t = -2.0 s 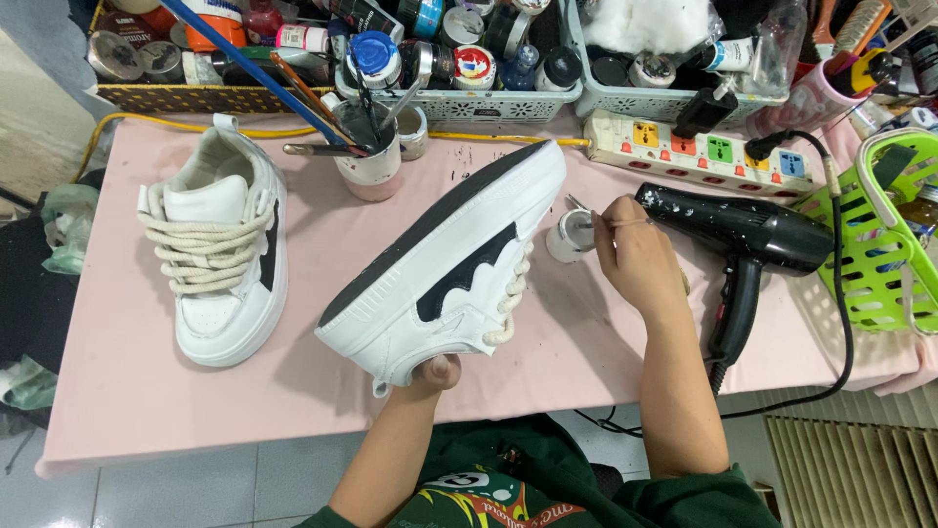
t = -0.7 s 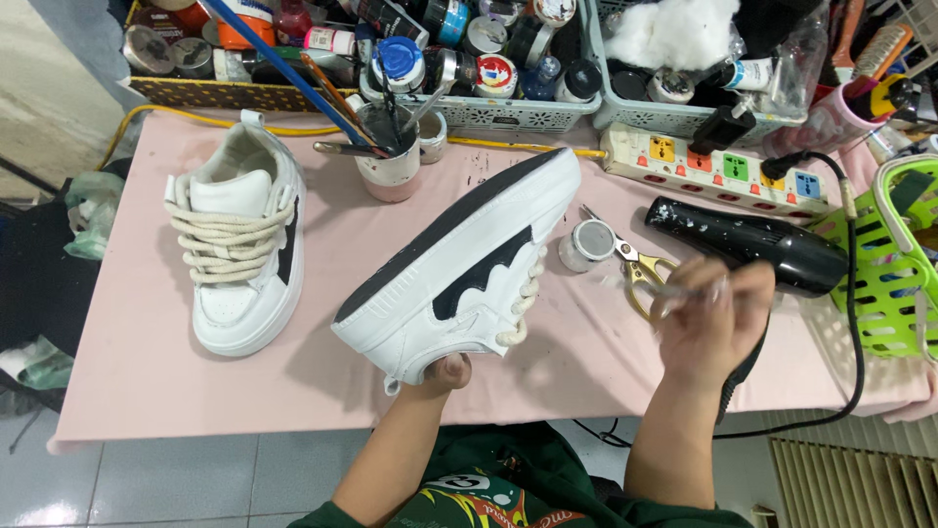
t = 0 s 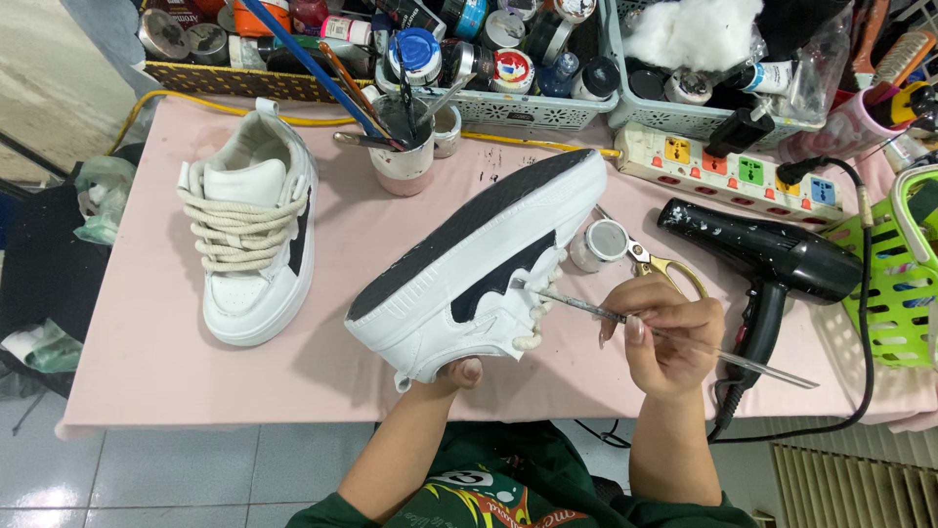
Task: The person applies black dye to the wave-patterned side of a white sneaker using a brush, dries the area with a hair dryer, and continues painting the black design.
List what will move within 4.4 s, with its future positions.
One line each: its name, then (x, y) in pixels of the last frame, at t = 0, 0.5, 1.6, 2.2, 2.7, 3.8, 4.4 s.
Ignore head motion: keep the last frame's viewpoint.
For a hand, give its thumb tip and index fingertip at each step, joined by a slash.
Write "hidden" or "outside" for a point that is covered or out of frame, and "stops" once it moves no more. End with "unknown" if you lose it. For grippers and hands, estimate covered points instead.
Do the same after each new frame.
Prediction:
thin silver paintbrush: (667, 336) (664, 343) (665, 354) (681, 379) (674, 414) (661, 413) (676, 409)
right hand: (628, 316)/(657, 315) (626, 322)/(653, 317) (624, 323)/(653, 322) (632, 335)/(659, 341) (615, 357)/(630, 371) (609, 362)/(630, 375) (623, 355)/(648, 364)

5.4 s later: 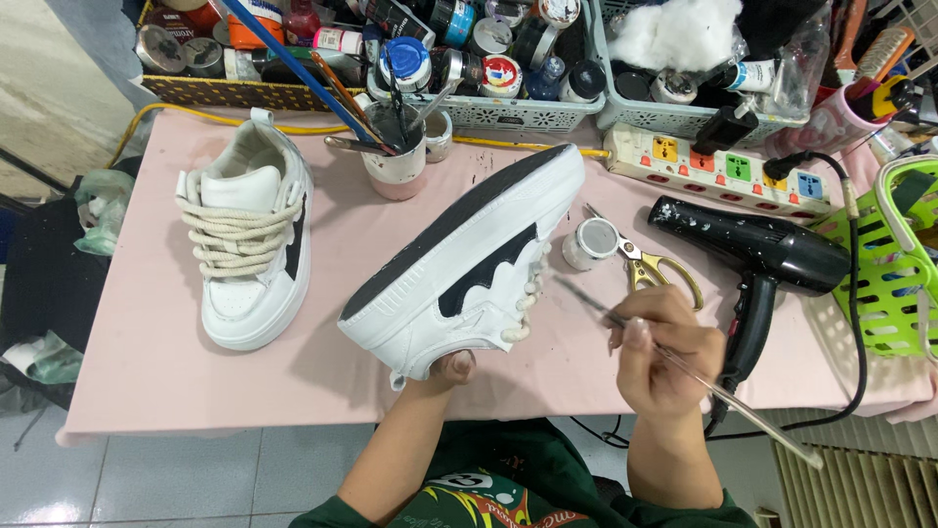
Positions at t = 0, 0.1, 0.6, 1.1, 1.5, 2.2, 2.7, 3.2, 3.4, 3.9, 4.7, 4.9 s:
thin silver paintbrush: (686, 370) (680, 367) (663, 382) (735, 369) (535, 348) stops
black hair dryer: (759, 246) (759, 246) (759, 246) (759, 246) (759, 246) (767, 252) (792, 330) (749, 307) (733, 307) (793, 286) (766, 318) (794, 317)
right hand: (630, 319)/(651, 326) (635, 321)/(656, 328) (614, 335)/(625, 338) (705, 325)/(723, 324) (590, 314)/(582, 290) (731, 312)/(752, 305) (730, 348)/(785, 313) (718, 325)/(765, 290) (713, 327)/(755, 293) (738, 314)/(800, 286) (736, 351)/(792, 321) (742, 341)/(829, 310)

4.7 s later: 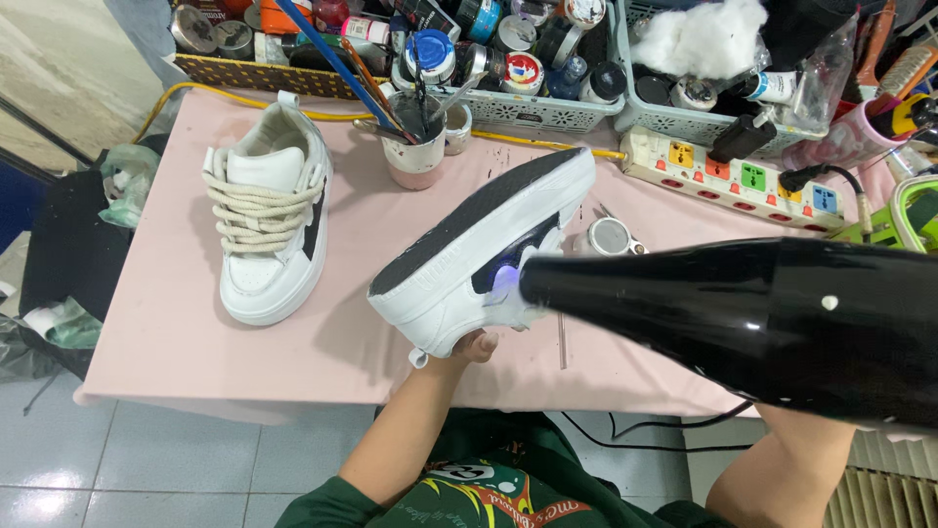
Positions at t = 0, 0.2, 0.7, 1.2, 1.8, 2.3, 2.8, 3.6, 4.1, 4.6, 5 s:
black hair dryer: (777, 323) (806, 322) (813, 325) (772, 320) (785, 321) (817, 335) (803, 340) (777, 331) (820, 304) (824, 316) (804, 333)
right hand: (742, 358)/(800, 331) (749, 348)/(839, 321) (748, 350)/(856, 318) (764, 360)/(822, 335) (771, 350)/(844, 324) (782, 358)/(863, 346) (774, 358)/(854, 335) (783, 319)/(873, 283) (767, 337)/(849, 312) (758, 341)/(835, 314) (749, 351)/(812, 325)

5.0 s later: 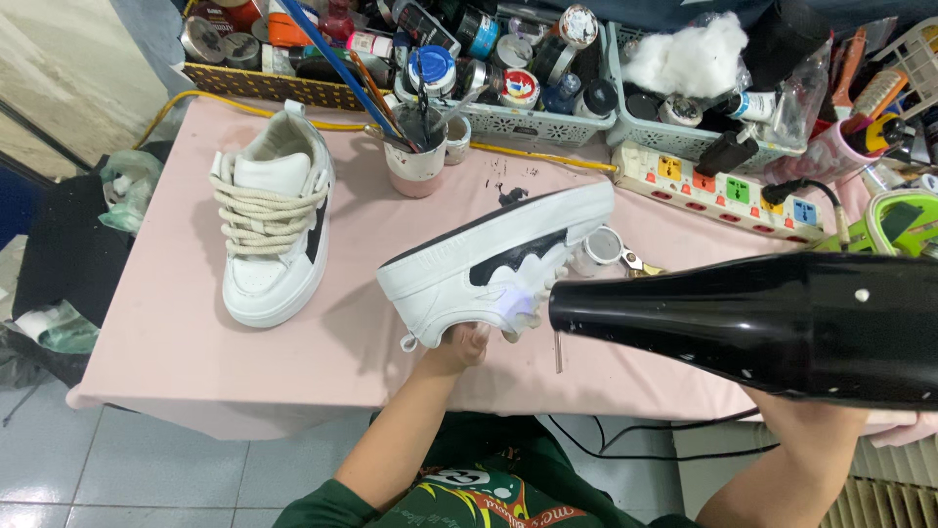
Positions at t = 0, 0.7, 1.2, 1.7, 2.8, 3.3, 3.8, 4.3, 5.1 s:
white sneaker with black wave pattern: hidden (490, 258) (476, 265) (472, 265) (470, 264) (463, 258) (440, 257) (431, 239) (431, 239)
black hair dryer: (791, 326) (795, 223) (799, 179) (798, 240) (815, 203) (768, 260) (758, 262) stops
right hand: (740, 349)/(799, 322) (768, 300)/(794, 265) (765, 255)/(801, 221) (757, 288)/(795, 255) (769, 285)/(794, 268) (748, 303)/(756, 305) (757, 304)/(795, 312) (616, 247)/(628, 235) (434, 94)/(423, 32)

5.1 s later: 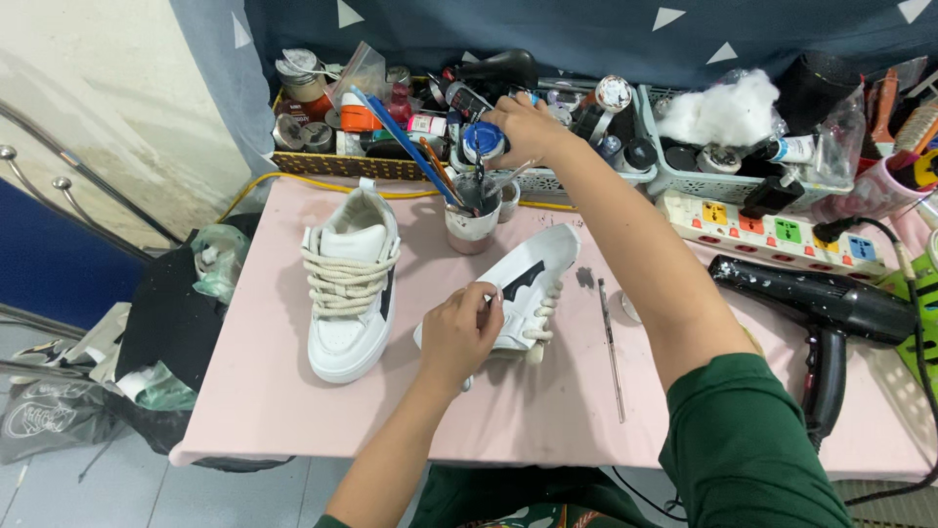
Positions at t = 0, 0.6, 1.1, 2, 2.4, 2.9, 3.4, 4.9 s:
thin silver paintbrush: (611, 349) (611, 349) (611, 349) (611, 349) (611, 349) (611, 349) (611, 349) (803, 424)
black paint jar: (484, 155) (612, 86) (651, 313) (628, 334) (620, 337) (630, 385) (623, 354) (641, 271)
blue and white jar lid: (482, 139) (582, 82) (699, 314) (679, 347) (660, 343) (700, 386) (702, 378) (710, 349)
left hand: (497, 301)/(491, 295) (475, 282)/(477, 278) (654, 313)/(641, 284) (617, 302)/(629, 310) (608, 307)/(625, 318) (629, 341)/(650, 393) (607, 357)/(613, 336) (657, 298)/(624, 248)
right hand: (496, 173)/(485, 121) (565, 98)/(599, 69) (682, 302)/(692, 284) (676, 381)/(676, 309) (676, 400)/(684, 312) (695, 404)/(692, 405) (681, 401)/(714, 347) (812, 439)/(796, 414)

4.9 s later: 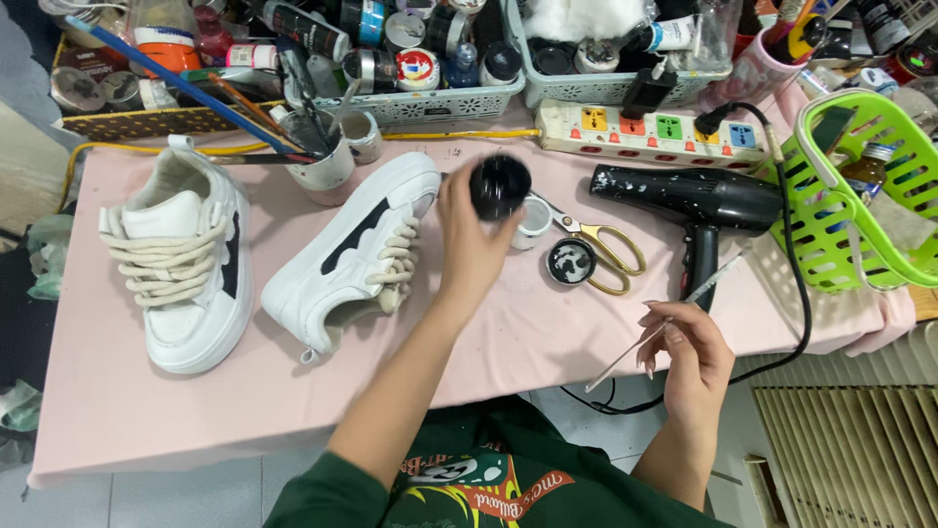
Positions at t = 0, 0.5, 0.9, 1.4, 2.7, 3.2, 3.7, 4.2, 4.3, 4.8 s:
thin silver paintbrush: (671, 315) (732, 340) (624, 273) (621, 280) (215, 111) (234, 112) (239, 107) (250, 107) stops
black paint jar: (498, 188) (476, 154) (475, 170) stops
blue and white jar lid: (570, 263) (570, 263) (570, 263) (553, 267) (480, 246) (481, 243) stops
left hand: (521, 214)/(472, 165) (498, 179)/(446, 128) (495, 222)/(475, 176) (493, 247)/(511, 234) (448, 228)/(500, 224) (450, 224)/(499, 221) stops
right hand: (672, 330)/(655, 309) (706, 327)/(717, 316) (568, 289)/(607, 270) (543, 298)/(611, 284) (291, 117)/(295, 105) (288, 119)/(288, 108) (266, 110)/(283, 92) (273, 113)/(293, 98) (273, 111)/(291, 97) (284, 117)/(293, 104)

